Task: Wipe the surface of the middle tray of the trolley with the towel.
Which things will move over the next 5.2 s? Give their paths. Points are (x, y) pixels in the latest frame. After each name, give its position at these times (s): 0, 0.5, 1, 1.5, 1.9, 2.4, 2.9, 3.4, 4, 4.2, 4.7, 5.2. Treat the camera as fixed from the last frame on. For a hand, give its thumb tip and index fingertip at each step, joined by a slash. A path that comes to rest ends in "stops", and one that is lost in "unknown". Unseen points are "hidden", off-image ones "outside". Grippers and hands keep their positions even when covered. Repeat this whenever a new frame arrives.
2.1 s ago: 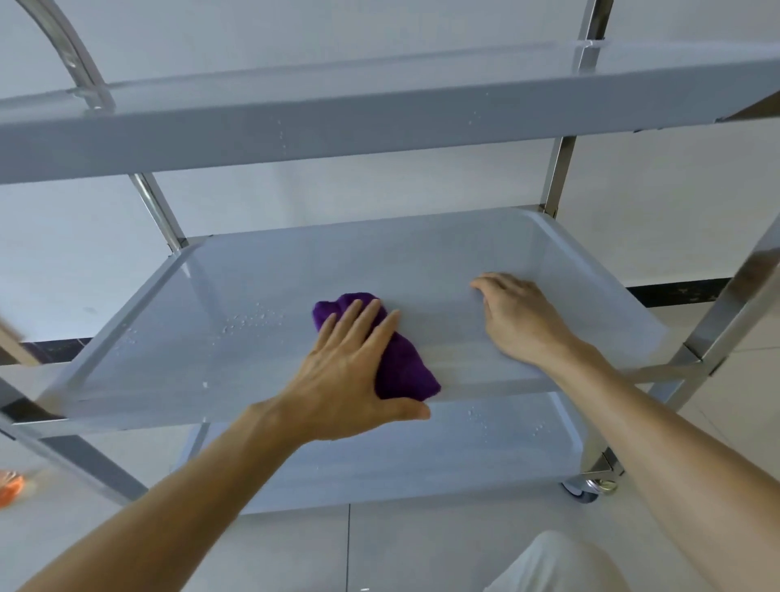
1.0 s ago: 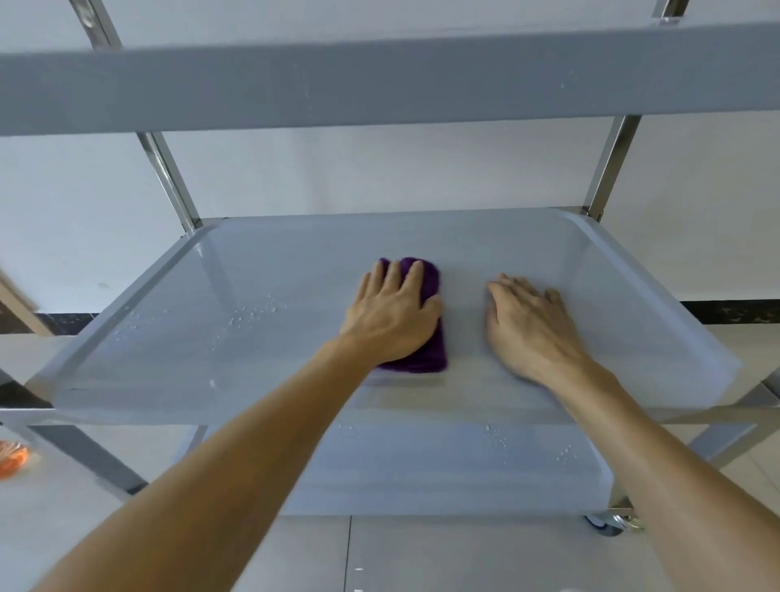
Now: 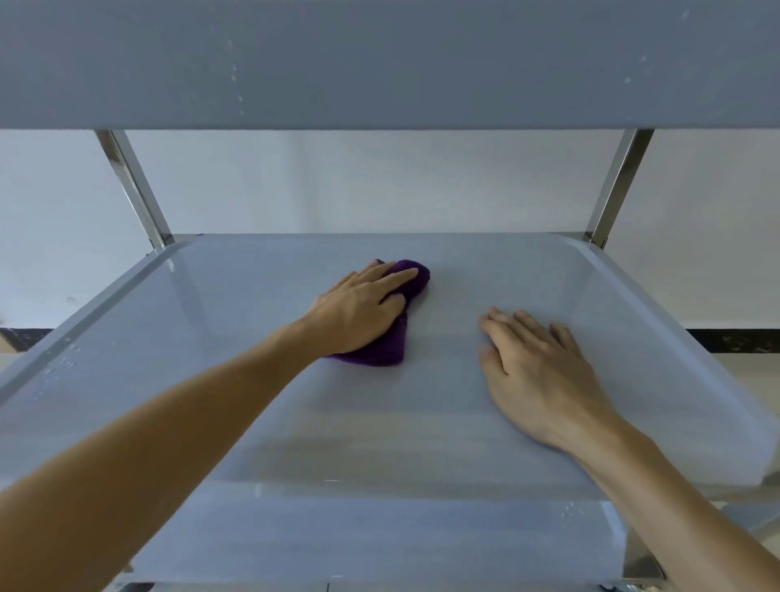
purple towel: (381, 314) (431, 272) (264, 280) (189, 375) (256, 401) (298, 485) (219, 498) (77, 500) (231, 426) (166, 361) (225, 324) (298, 315)
left hand: (398, 291)/(415, 263) (458, 257)/(458, 237) (281, 261)/(282, 238) (220, 341)/(227, 303) (283, 360)/(291, 317) (322, 451)/(339, 392) (239, 479)/(251, 436) (82, 449)/(108, 392) (255, 396)/(272, 335) (179, 335)/(185, 297) (240, 298)/(244, 265) (321, 293)/(336, 262)
right hand: (488, 339)/(479, 311) (481, 338)/(473, 308) (461, 343)/(470, 304) (483, 340)/(483, 300) (431, 343)/(438, 311) (375, 354)/(366, 320) (364, 367)/(361, 328) (370, 362)/(366, 331) (364, 371)/(366, 335) (356, 372)/(363, 332) (352, 374)/(360, 327) (345, 363)/(355, 318)

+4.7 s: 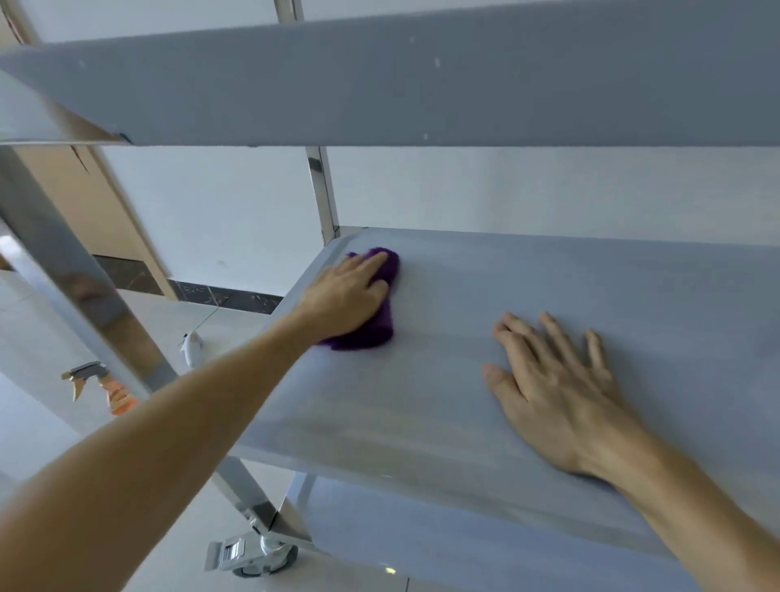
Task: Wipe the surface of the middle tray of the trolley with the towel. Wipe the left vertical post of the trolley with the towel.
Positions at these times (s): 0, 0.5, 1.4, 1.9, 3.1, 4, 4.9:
purple towel: (363, 300) (426, 301) (385, 366) (334, 386) (165, 436) (141, 397) (219, 475)
left hand: (379, 279)/(382, 250) (452, 283)/(466, 254) (411, 346)/(456, 311) (348, 359)/(400, 332) (167, 368)/(185, 342) (130, 357)/(87, 320) (236, 455)/(211, 422)
right hand: (492, 363)/(493, 320) (485, 352)/(488, 311) (474, 322)/(472, 301) (454, 322)/(457, 337) (398, 358)/(401, 351) (259, 402)/(285, 345) (258, 399)/(297, 358)

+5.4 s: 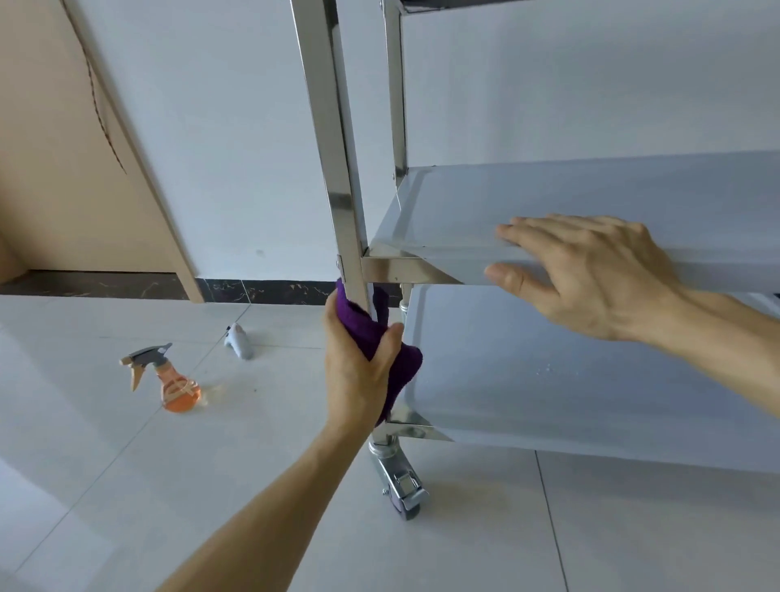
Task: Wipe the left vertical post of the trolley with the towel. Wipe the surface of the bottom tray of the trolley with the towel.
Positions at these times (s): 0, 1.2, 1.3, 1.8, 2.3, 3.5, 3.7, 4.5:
purple towel: (379, 350) (430, 404) (428, 415) (392, 378) (402, 430) (476, 443) (395, 406) (493, 474)
left hand: (397, 326)/(354, 293) (445, 405)/(455, 365) (438, 426)/(453, 366) (385, 366)/(390, 323) (412, 418)/(404, 385) (488, 414)/(497, 379) (406, 382)/(408, 352) (410, 419)/(418, 393)
right hand: (498, 262)/(505, 236) (555, 448)/(549, 382) (552, 464)/(551, 386) (524, 501)/(525, 410) (558, 423)/(551, 403) (570, 453)/(553, 412) (579, 463)/(557, 418) (462, 427)/(480, 383)

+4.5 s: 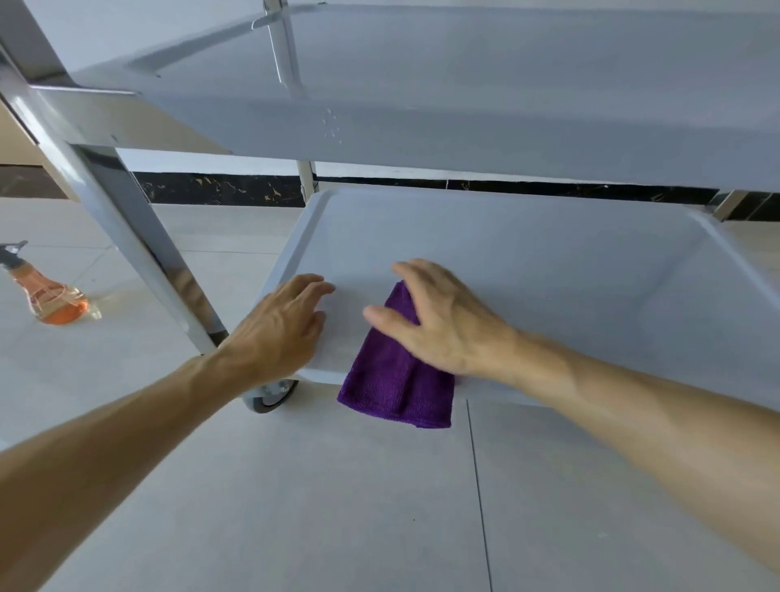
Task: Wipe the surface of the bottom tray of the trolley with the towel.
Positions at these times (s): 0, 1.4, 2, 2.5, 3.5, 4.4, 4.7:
purple towel: (402, 360) (538, 357) (671, 365) (619, 357) (751, 381) (742, 350) (606, 330)
left hand: (318, 311)/(329, 285) (381, 308)/(386, 278) (471, 338)/(469, 317) (455, 332)/(455, 313) (554, 341)/(540, 320) (550, 356)/(530, 332) (520, 299)/(510, 275)
right hand: (367, 312)/(396, 268) (512, 418)/(517, 325) (652, 423)/(647, 329) (613, 412)/(589, 323) (712, 428)/(698, 323) (677, 316)/(693, 295) (573, 329)/(569, 293)

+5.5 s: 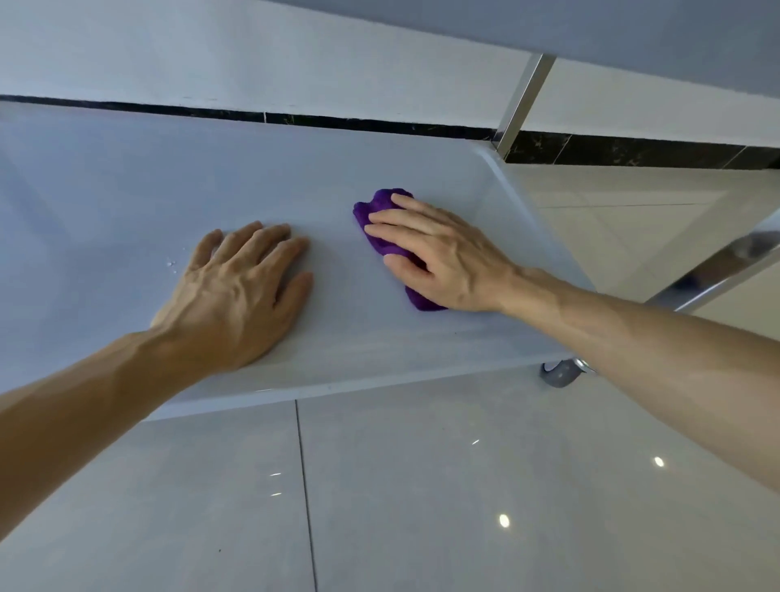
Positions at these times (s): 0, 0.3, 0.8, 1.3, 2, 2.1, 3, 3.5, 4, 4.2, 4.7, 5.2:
purple towel: (402, 247) (505, 209) (416, 205) (364, 167) (356, 278) (357, 279) (277, 292) (221, 200) (219, 176) (207, 169) (254, 205) (124, 243)
left hand: (306, 273)/(299, 241) (315, 278)/(307, 247) (308, 285)/(300, 257) (306, 291)/(298, 264) (429, 282)/(382, 254) (428, 304)/(385, 260) (353, 315)/(332, 256) (264, 190)/(243, 152) (233, 153)/(241, 132) (232, 158)/(231, 130) (261, 203)/(292, 178) (150, 236)/(179, 199)
right hand: (393, 256)/(377, 228) (490, 189)/(493, 178) (423, 213)/(400, 199) (347, 168)/(339, 158) (447, 256)/(436, 237) (448, 263)/(438, 239) (392, 253)/(387, 226) (395, 252)/(387, 227) (400, 254)/(391, 229) (398, 255)/(392, 229) (412, 262)/(403, 236) (240, 278)/(248, 230)

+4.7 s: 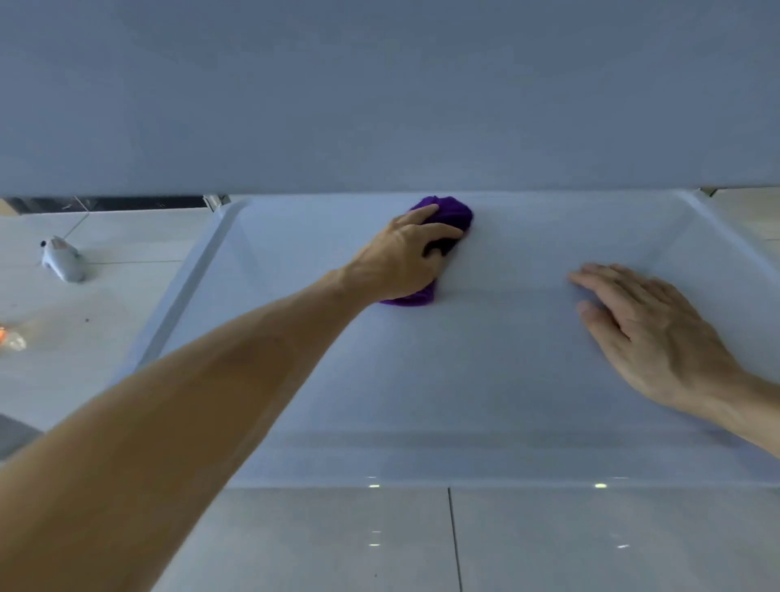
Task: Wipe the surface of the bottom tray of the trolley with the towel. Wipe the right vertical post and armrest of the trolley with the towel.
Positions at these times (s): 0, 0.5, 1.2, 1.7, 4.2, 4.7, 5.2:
purple towel: (425, 250) (329, 283) (243, 277) (266, 266) outside hidden hidden
left hand: (433, 248)/(460, 225) (349, 278)/(369, 247) (275, 266)/(279, 242) (279, 260)/(303, 239) unknown
right hand: (589, 310)/(574, 281) (419, 319)/(422, 273) (423, 320)/(424, 275) (423, 321)/(424, 277) outside unknown

